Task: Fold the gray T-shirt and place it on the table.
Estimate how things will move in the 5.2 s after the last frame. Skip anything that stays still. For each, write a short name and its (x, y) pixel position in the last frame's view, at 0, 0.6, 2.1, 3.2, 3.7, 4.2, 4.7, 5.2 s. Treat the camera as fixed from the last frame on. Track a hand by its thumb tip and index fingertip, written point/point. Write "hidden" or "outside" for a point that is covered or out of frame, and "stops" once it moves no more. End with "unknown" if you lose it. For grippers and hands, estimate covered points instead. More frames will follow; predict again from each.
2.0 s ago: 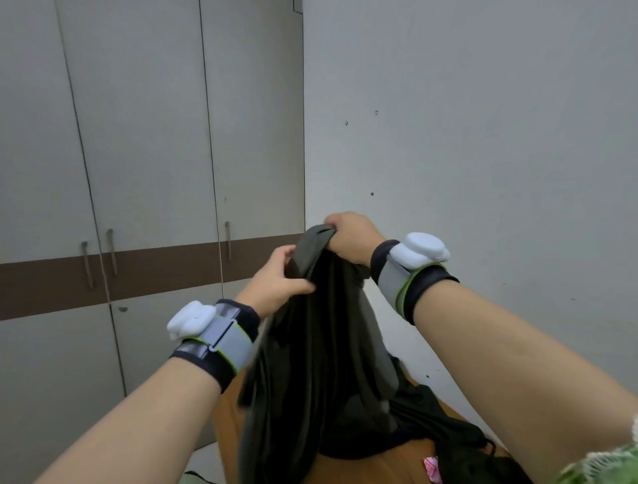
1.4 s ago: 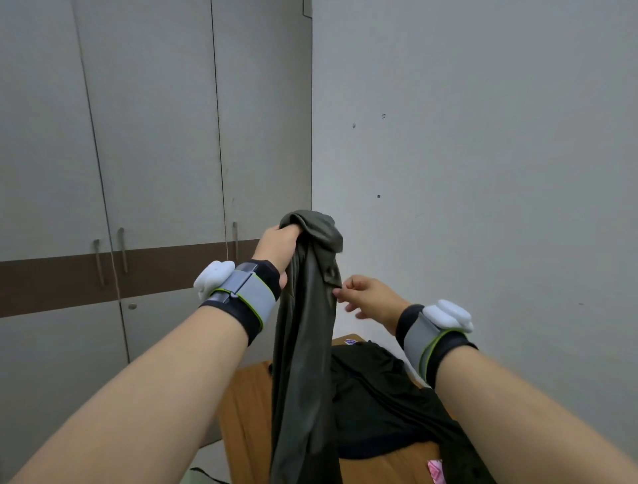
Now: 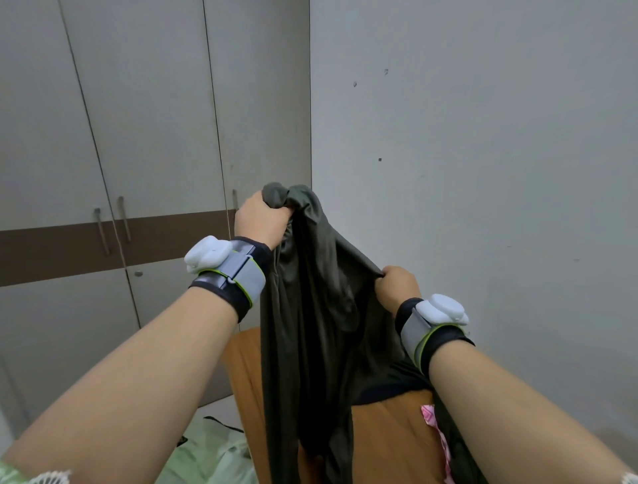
gray T-shirt: (319, 319) (321, 323) (325, 320) (348, 336) (344, 371) (336, 381) (326, 374) (336, 388)
left hand: (291, 202)/(285, 206) (279, 199)/(271, 199) (330, 223)/(330, 221) (281, 250)/(312, 293) (326, 318)/(347, 329) (324, 304)/(334, 298) (291, 291)/(299, 292) (287, 302)/(284, 307)
right hand: (383, 279)/(377, 286) (365, 244)/(371, 250) (321, 194)/(316, 197) (350, 242)/(340, 238) (350, 252)/(342, 259) (357, 302)/(341, 315) (364, 322)/(369, 306) (381, 323)/(376, 298)

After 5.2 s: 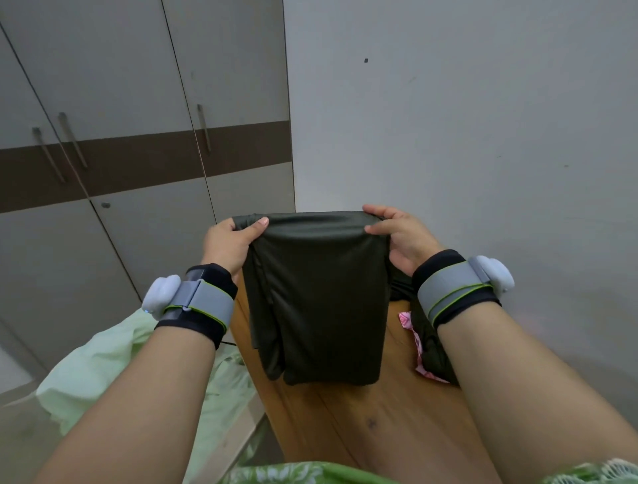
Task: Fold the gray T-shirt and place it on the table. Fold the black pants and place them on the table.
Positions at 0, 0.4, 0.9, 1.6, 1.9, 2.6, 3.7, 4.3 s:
gray T-shirt: (319, 297) (308, 284) (325, 251) (330, 381) (330, 373) (329, 372) (323, 364) (320, 379)
left hand: (265, 217)/(262, 222) (246, 204)/(251, 220) (265, 182)/(276, 190) (303, 400)/(300, 406) (286, 328)/(285, 339) (332, 386)/(318, 358) (332, 374)/(313, 355) (301, 315)/(292, 301)
right hand: (364, 234)/(360, 210) (358, 223)/(363, 215) (372, 202)/(376, 202) (385, 428)/(387, 421) (369, 340)/(372, 339) (341, 380)/(351, 353) (340, 373)/(344, 348) (308, 316)/(307, 298)

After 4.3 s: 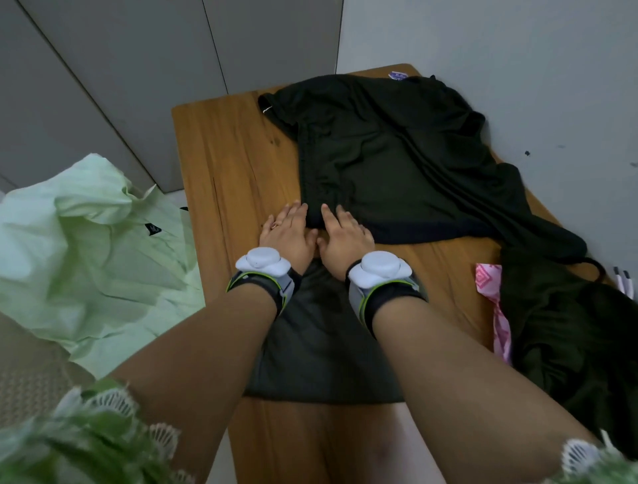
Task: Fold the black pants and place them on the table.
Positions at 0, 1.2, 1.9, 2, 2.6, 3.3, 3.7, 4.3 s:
black short pants with white piping: (399, 160) (447, 72) outside outside outside outside outside outside
left hand: (311, 228)/(301, 199) (354, 45)/(341, 54) unknown
right hand: (322, 235)/(326, 201) outside unknown

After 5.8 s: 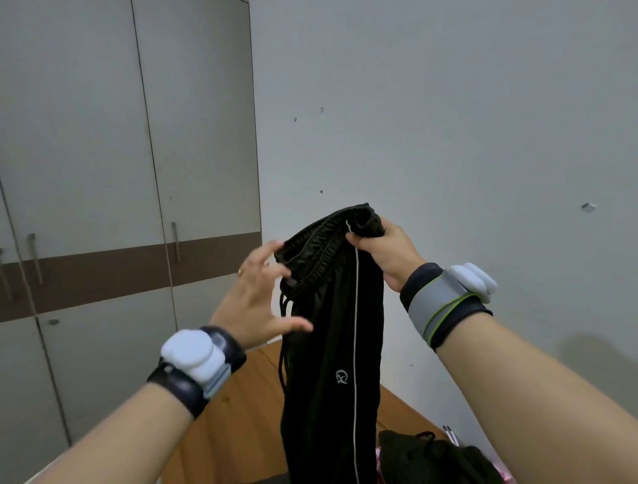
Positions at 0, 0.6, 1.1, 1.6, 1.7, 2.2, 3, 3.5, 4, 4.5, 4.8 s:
black short pants with white piping: (334, 354) (338, 360) (347, 385) (341, 363) (342, 366) (302, 393) (324, 446) (297, 436) (323, 451) (360, 444) (396, 416)
left hand: (313, 323)/(289, 270) (291, 294)/(287, 295) (287, 285)/(292, 284) (323, 318)/(316, 309) (309, 297)/(313, 293) (289, 286)/(302, 291) (297, 385)/(301, 387) (276, 361)/(283, 369) (279, 415)/(293, 378) (338, 372)/(334, 369) (373, 339)/(365, 340)
right hand: (346, 238)/(348, 225) (350, 244)/(351, 234) (362, 272)/(360, 261) (351, 243)/(350, 241) (359, 247)/(358, 250) (363, 319)/(334, 342) (344, 330)/(331, 345) (332, 381)/(351, 357) (369, 421)/(358, 370) (424, 395)/(427, 386) (464, 354)/(457, 353)

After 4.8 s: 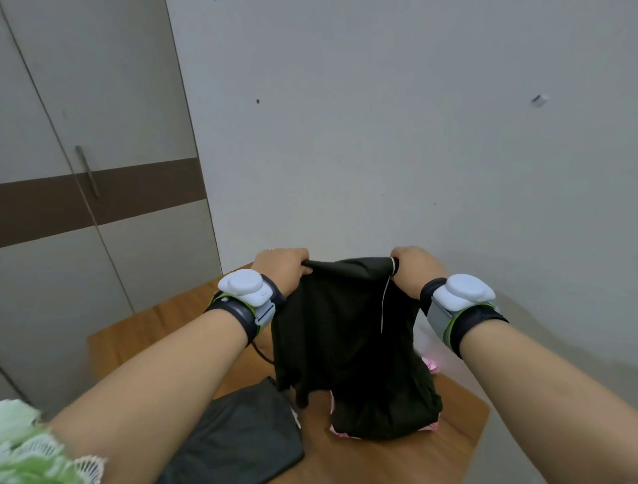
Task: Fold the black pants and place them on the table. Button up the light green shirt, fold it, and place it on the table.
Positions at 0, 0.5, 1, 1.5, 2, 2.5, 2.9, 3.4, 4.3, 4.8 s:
black short pants with white piping: (344, 329) (370, 387) (357, 385) (319, 350) (326, 344) (314, 337) stops
left hand: (308, 262)/(301, 264) (337, 415)/(341, 411) (344, 451)/(350, 406) (323, 408)/(311, 366) (320, 409)/(308, 366) outside/(140, 476) outside outside outside outside
right hand: (400, 269)/(394, 268) (438, 402)/(431, 396) (390, 396)/(415, 375) (347, 354)/(368, 334) (348, 358)/(372, 336) outside/(203, 461) outside outside/(11, 474) outside outside

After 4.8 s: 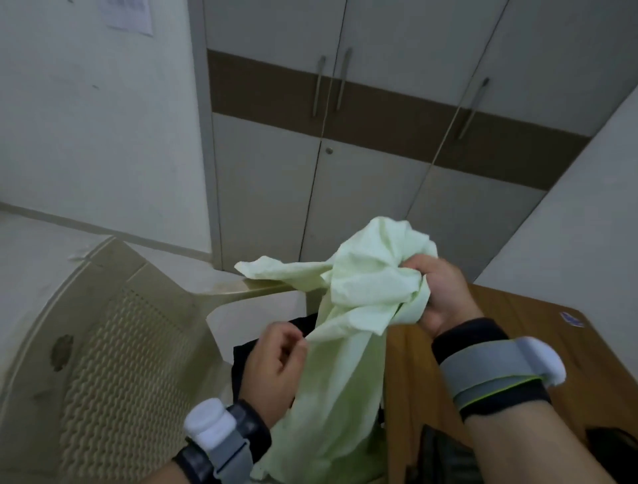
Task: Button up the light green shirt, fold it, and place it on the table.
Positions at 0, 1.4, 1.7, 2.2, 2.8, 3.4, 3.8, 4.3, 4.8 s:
light green shirt: (344, 339) (577, 369) (613, 398) outside outside (616, 481) (589, 296) (479, 243) (393, 138)
left hand: (305, 338)/(306, 339) (615, 209)/outside outside outside outside outside unknown
right hand: (400, 275)/(390, 257) outside outside outside outside outside outside outside outside

